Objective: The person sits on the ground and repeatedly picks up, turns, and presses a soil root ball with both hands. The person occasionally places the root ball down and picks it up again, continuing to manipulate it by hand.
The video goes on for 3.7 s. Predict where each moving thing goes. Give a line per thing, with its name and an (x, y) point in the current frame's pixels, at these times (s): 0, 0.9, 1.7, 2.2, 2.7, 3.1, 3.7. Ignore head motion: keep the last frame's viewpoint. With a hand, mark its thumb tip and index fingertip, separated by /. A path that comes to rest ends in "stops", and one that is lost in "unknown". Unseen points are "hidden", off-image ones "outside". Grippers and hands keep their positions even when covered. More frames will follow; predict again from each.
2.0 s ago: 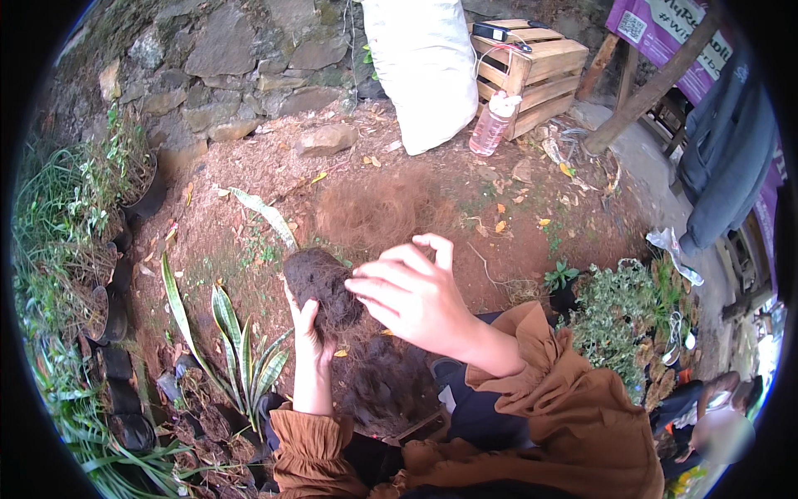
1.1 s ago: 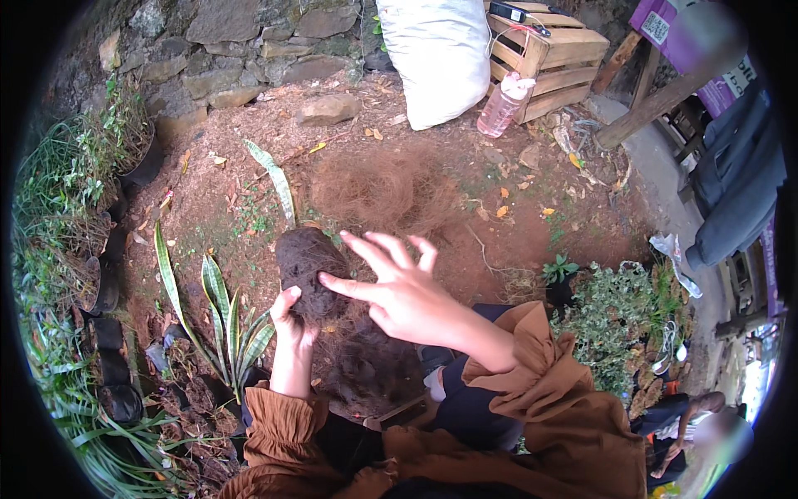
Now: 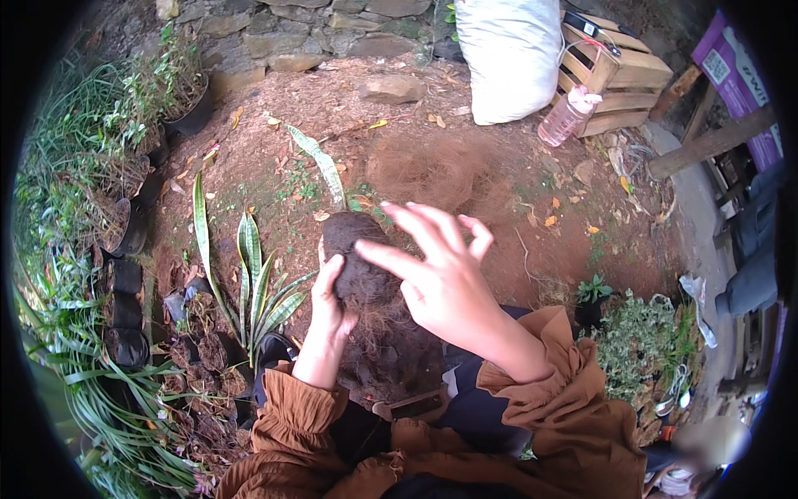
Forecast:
soil root ball with snake plant leaf: (360, 257) (367, 258) (369, 266) (368, 274) (367, 265) (368, 269) (362, 259)
left hand: (332, 256)/(350, 237) (360, 265)/(336, 217) (345, 271)/(343, 232) (335, 282)/(360, 243) (318, 255)/(353, 231) (321, 252)/(351, 226) (315, 243)/(345, 225)
right hand: (409, 278)/(367, 257) (429, 266)/(388, 245) (424, 283)/(373, 266) (427, 280)/(371, 269) (437, 264)/(380, 251) (419, 287)/(373, 270) (421, 283)/(373, 279)

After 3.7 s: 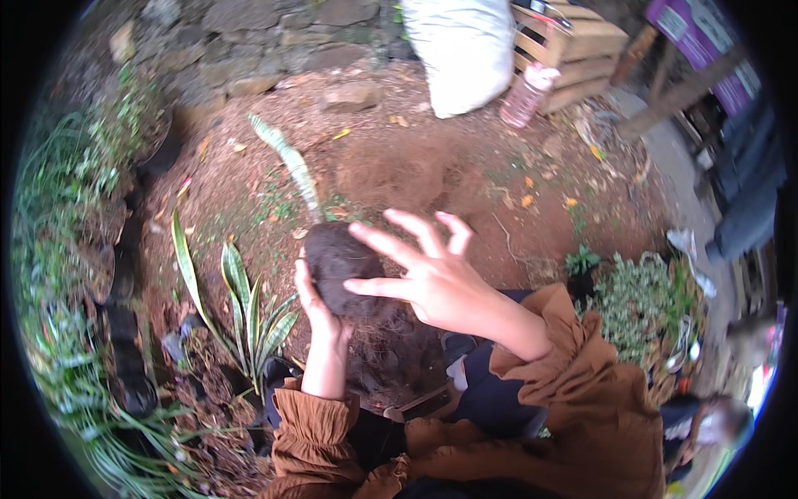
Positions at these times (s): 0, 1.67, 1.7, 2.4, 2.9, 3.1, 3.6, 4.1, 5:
soil root ball with snake plant leaf: (343, 268) (346, 267) (346, 266) (341, 270) (350, 277) (348, 274) (349, 268) (347, 264) (366, 269)
left hand: (294, 260)/(321, 237) (290, 257)/(331, 231) (291, 258)/(331, 234) (291, 259)/(323, 239) (309, 254)/(334, 243) (315, 252)/(327, 246) (316, 252)/(323, 240) (335, 270)/(309, 231) (341, 282)/(321, 231)
right hand: (403, 282)/(355, 285) (412, 291)/(369, 276) (411, 294)/(368, 278) (400, 290)/(350, 281) (392, 302)/(350, 288) (390, 308)/(345, 287) (388, 311)/(352, 300) (409, 269)/(357, 252) (433, 270)/(380, 251)

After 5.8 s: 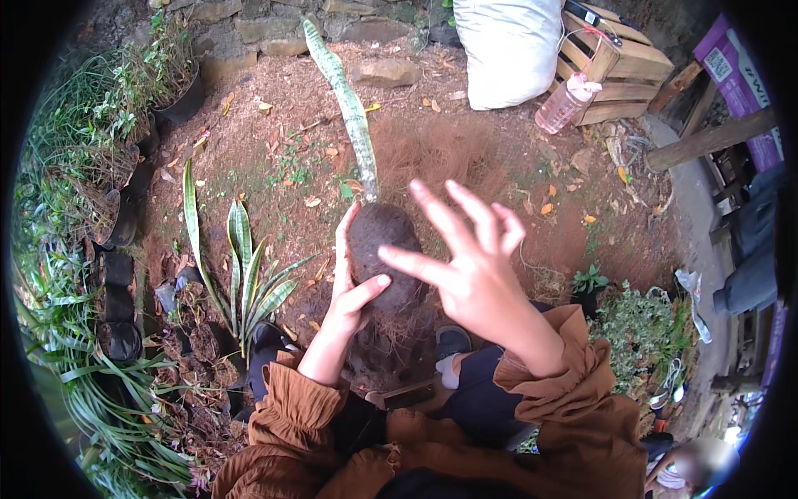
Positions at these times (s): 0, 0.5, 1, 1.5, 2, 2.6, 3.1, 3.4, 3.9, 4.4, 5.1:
soil root ball with snake plant leaf: (384, 256) (395, 264) (394, 292) (332, 261) (276, 256) (281, 261) (254, 273) (263, 270) (270, 271) (257, 277) (264, 258)
left hand: (389, 279)/(354, 201) (383, 288)/(369, 207) (368, 314)/(374, 216) (270, 255)/(301, 234) (235, 242)/(254, 229) (241, 242)/(252, 236) (256, 289)/(227, 258) (223, 259)/(234, 252) (227, 253)/(247, 247) (255, 297)/(226, 259) (220, 245)/(239, 236)
right hand: (453, 260)/(385, 252) (465, 261)/(419, 236) (458, 280)/(410, 253) (454, 257)/(436, 221) (407, 353)/(402, 335) (391, 347)/(394, 334) (388, 348)/(394, 342) (396, 341)/(398, 337) (393, 353)/(394, 336) (383, 351)/(388, 338) (399, 324)/(401, 318)

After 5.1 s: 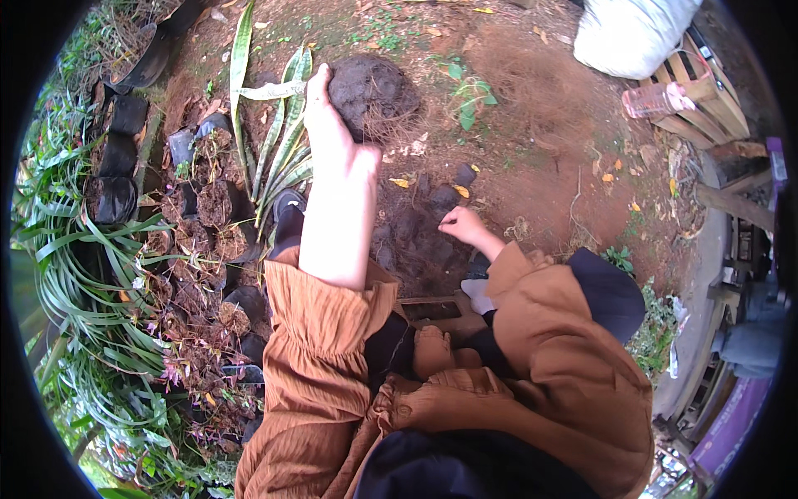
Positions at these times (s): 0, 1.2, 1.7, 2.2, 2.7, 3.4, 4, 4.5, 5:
soil root ball with snake plant leaf: (372, 97) hidden (356, 126) (451, 130) (488, 122) (495, 112) (471, 112) stops
small lump of dark soil: hidden hidden (437, 239) (548, 170) (556, 129) hidden hidden hidden hidden
right hand: (439, 229)/(443, 224) (417, 255)/(419, 245) (427, 242)/(431, 237) (556, 180)/(545, 160) (558, 152)/(559, 136) (529, 142)/(558, 98) (554, 135)/(519, 110) (547, 145)/(523, 113) (558, 152)/(535, 102)

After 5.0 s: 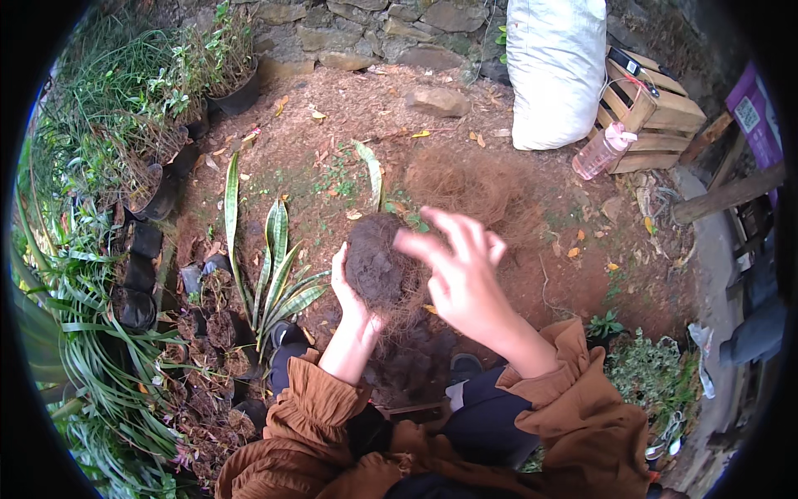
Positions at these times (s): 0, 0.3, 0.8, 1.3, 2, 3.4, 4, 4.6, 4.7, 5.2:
soil root ball with snake plant leaf: (380, 259) (382, 261) (383, 262) (377, 262) (379, 264) (392, 261) (357, 251) (347, 253) stops
left hand: (338, 244)/(373, 224) (334, 245)/(375, 225) (342, 243)/(376, 229) (337, 252)/(368, 232) (338, 251)/(373, 232) (360, 237)/(389, 227) (325, 229)/(343, 222) (317, 234)/(339, 221) stops
right hand: (443, 275)/(404, 245) (442, 280)/(396, 261) (429, 297)/(396, 278) (431, 298)/(397, 271) (430, 297)/(405, 278) (450, 265)/(428, 241) (511, 344)/(509, 332) (457, 358)/(458, 360) (456, 357)/(456, 360) (449, 352)/(450, 354)

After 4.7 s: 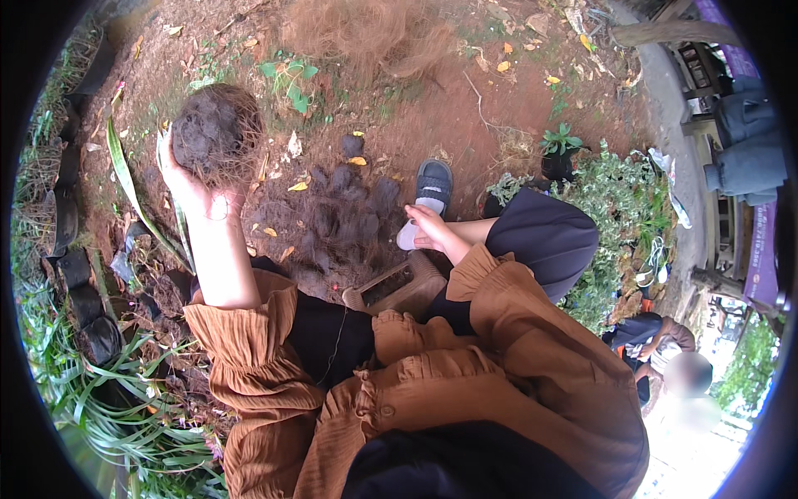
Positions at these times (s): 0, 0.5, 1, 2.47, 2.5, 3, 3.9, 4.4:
soil root ball with snake plant leaf: (217, 133) (212, 135) (219, 140) (231, 147) (232, 146) (236, 140) (236, 144) (220, 156)
left hand: (169, 127)/(200, 102) (168, 130)/(195, 104) (172, 136)/(201, 109) (188, 139)/(219, 117) (188, 139)/(219, 117) (195, 130)/(224, 108) (189, 139)/(216, 117) (168, 153)/(195, 134)
right hand: (405, 206)/(406, 209) (395, 202)/(397, 204) (387, 202)/(391, 208) (403, 209)/(402, 207) (400, 210)/(401, 206) (401, 201)/(404, 198) (395, 203)/(384, 211) (380, 234)/(379, 229)

